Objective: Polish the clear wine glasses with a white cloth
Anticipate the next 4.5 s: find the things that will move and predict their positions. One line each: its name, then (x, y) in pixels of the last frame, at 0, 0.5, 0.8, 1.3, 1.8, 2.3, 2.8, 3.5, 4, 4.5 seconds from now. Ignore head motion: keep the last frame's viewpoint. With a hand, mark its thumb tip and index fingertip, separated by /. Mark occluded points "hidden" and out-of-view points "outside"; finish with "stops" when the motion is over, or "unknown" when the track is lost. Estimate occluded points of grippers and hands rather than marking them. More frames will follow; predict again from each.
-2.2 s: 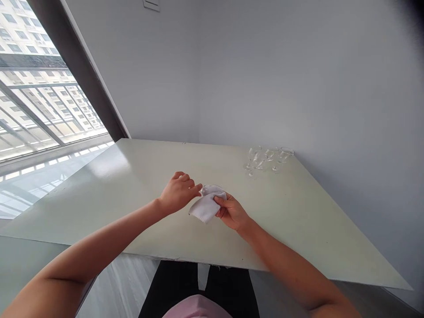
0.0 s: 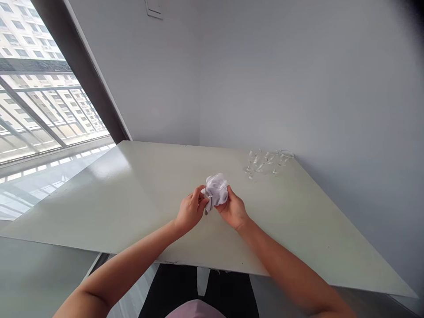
white cloth: (217, 189) (213, 193) (209, 210) (223, 188) (206, 198) (216, 198) (216, 190) (213, 215) (215, 203) (217, 205)
clear wine glass: (212, 196) (223, 183) (211, 188) (193, 184) (196, 185) (198, 185) (200, 197) (196, 185) (215, 212) (296, 167)
left hand: (205, 199)/(207, 190) (216, 206)/(218, 191) (216, 189)/(214, 181) (196, 179)/(197, 182) (199, 181)/(203, 184) (204, 190)/(194, 175) (211, 201)/(202, 186) (204, 190)/(194, 176) (217, 207)/(215, 196) (218, 215)/(224, 198)
right hand: (227, 185)/(218, 187) (222, 191)/(216, 195) (219, 191)/(211, 197) (228, 187)/(219, 192) (212, 204)/(207, 202) (217, 192)/(216, 190) (222, 187)/(217, 189) (210, 201)/(207, 199) (213, 198)/(211, 193) (275, 168)/(274, 169)

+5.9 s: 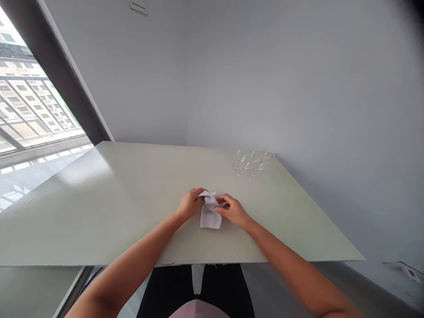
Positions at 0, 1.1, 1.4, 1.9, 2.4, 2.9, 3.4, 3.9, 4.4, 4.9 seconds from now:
white cloth: (210, 210) (215, 201) (214, 176) (150, 159) (46, 202) (156, 194) (182, 228) (8, 246) (165, 217) (222, 214)
left hand: (200, 197)/(207, 193) (222, 219)/(220, 198) (220, 187)/(219, 176) (160, 161)/(153, 157) (73, 194)/(58, 191) (166, 201)/(164, 189) (193, 248)/(194, 221) (52, 229)/(34, 225) (178, 228)/(174, 210) (230, 235)/(233, 218)
right hand: (218, 207)/(218, 201) (235, 193)/(232, 194) (233, 195)/(230, 197) (231, 197)/(229, 199) (231, 198)/(229, 200) (230, 200)/(227, 202) (233, 202)/(231, 201) (233, 202)/(231, 202) (234, 200)/(231, 200) (214, 211)/(205, 203)

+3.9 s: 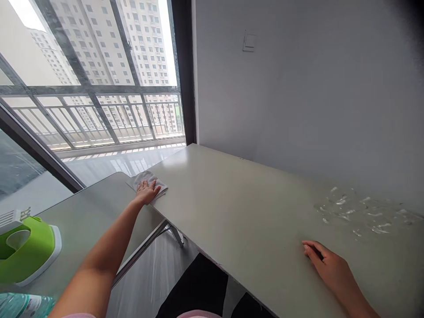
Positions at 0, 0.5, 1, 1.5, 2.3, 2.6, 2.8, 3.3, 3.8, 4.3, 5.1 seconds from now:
white cloth: (147, 185) (225, 216) (296, 251) (318, 274) outside outside (361, 296) (350, 296) stops
clear wine glass: (364, 221) (364, 221) (364, 221) (364, 221) (364, 221) (364, 221) (364, 221) (364, 221) (364, 221) (364, 221) (326, 212)
clear wine glass: (331, 208) (331, 208) (331, 208) (331, 208) (331, 208) (331, 208) (331, 208) (335, 205) (286, 201) (220, 166) (211, 158)
left hand: (161, 186)/(155, 180) (230, 232)/(230, 215) (291, 282)/(302, 266) (263, 250)/(270, 252) (265, 249)/(271, 253) (267, 251)/(274, 255) (266, 251)/(274, 256) (272, 225)/(277, 226) (284, 212)/(283, 207) (223, 169)/(222, 168) (235, 186)/(237, 181)
right hand: (305, 246)/(302, 245) (308, 245)/(302, 243) (276, 240)/(267, 225) (283, 271)/(283, 247) outside (388, 311)/(397, 313) (330, 262)/(326, 259) (326, 215)/(327, 212) (280, 212)/(278, 208) (323, 234)/(322, 231) (314, 217)/(318, 214)

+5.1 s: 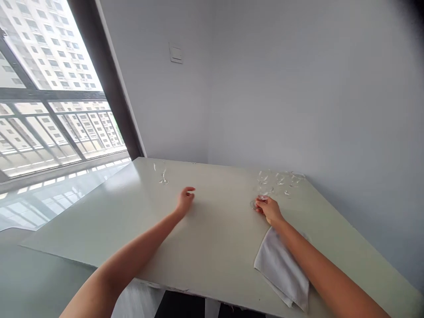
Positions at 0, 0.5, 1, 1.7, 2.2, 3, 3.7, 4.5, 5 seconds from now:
clear wine glass: (261, 193) (215, 200) (171, 190) (156, 179) (146, 171) stops
clear wine glass: (262, 180) (262, 180) (262, 180) (262, 180) (256, 182) (169, 196) (139, 178) stops
clear wine glass: (278, 182) (278, 182) (278, 182) (278, 182) (278, 182) (278, 182) (278, 182) (217, 198) (159, 185)
left hand: (192, 196)/(193, 190) (213, 208)/(214, 203) (177, 192)/(176, 190) unknown
right hand: (255, 201)/(257, 197) (210, 212)/(208, 209) (224, 213)/(221, 212) (262, 203)/(260, 202) (249, 185)/(252, 185) (225, 213)/(221, 206) (278, 199)/(279, 196) (216, 208)/(215, 196) (240, 202)/(241, 193)

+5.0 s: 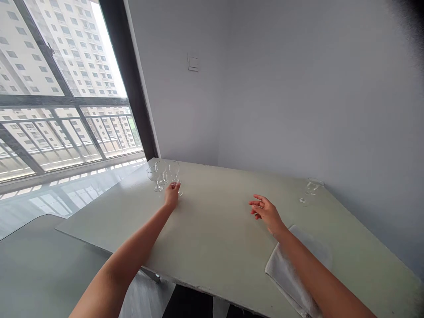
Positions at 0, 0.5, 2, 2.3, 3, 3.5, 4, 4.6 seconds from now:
white cloth: (298, 268) (298, 268) (298, 268) (298, 268) (298, 268) (276, 248) (223, 196) (308, 195)
clear wine glass: (309, 191) (309, 191) (224, 210) (199, 203) (150, 185) stops
left hand: (180, 183)/(179, 184) (172, 180)/(171, 182) (229, 223)/(231, 216) (205, 205)/(203, 202) (159, 189)/(155, 186) (170, 195)/(162, 189) (194, 203)/(192, 198) (194, 204)/(192, 199)
right hand: (253, 205)/(253, 196) (268, 205)/(269, 200) (221, 223)/(217, 220) (229, 227)/(223, 219) (294, 234)/(289, 233) (261, 262)/(263, 237) (212, 207)/(212, 194) (291, 194)/(298, 191)

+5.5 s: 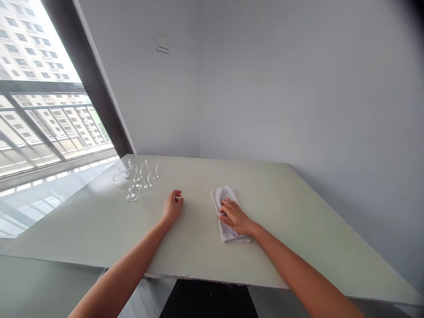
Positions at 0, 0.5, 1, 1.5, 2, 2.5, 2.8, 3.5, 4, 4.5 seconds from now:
white cloth: (229, 214) (226, 214) (227, 215) (236, 230) (232, 207) (228, 183) (206, 192) (218, 208) (226, 215) (222, 218)
clear wine glass: (146, 177) (146, 177) (146, 177) (146, 178) (190, 180) (208, 193) (205, 192) (215, 203) (221, 204) (220, 208)
left hand: (181, 199)/(182, 194) (179, 199)/(182, 195) (165, 192)/(162, 190) (154, 177)/(138, 176) (192, 186)/(187, 180) (206, 199)/(201, 186) (203, 197)/(199, 186) (209, 204)/(214, 194) (217, 210)/(219, 202) (211, 213)/(216, 204)
right hand: (221, 216)/(221, 212) (216, 216)/(217, 201) (221, 216)/(219, 205) (223, 218)/(220, 212) (243, 194)/(242, 195) (237, 190)/(229, 187) (209, 202)/(204, 196) (218, 206)/(215, 211) (229, 208)/(225, 215) (224, 215)/(222, 218)

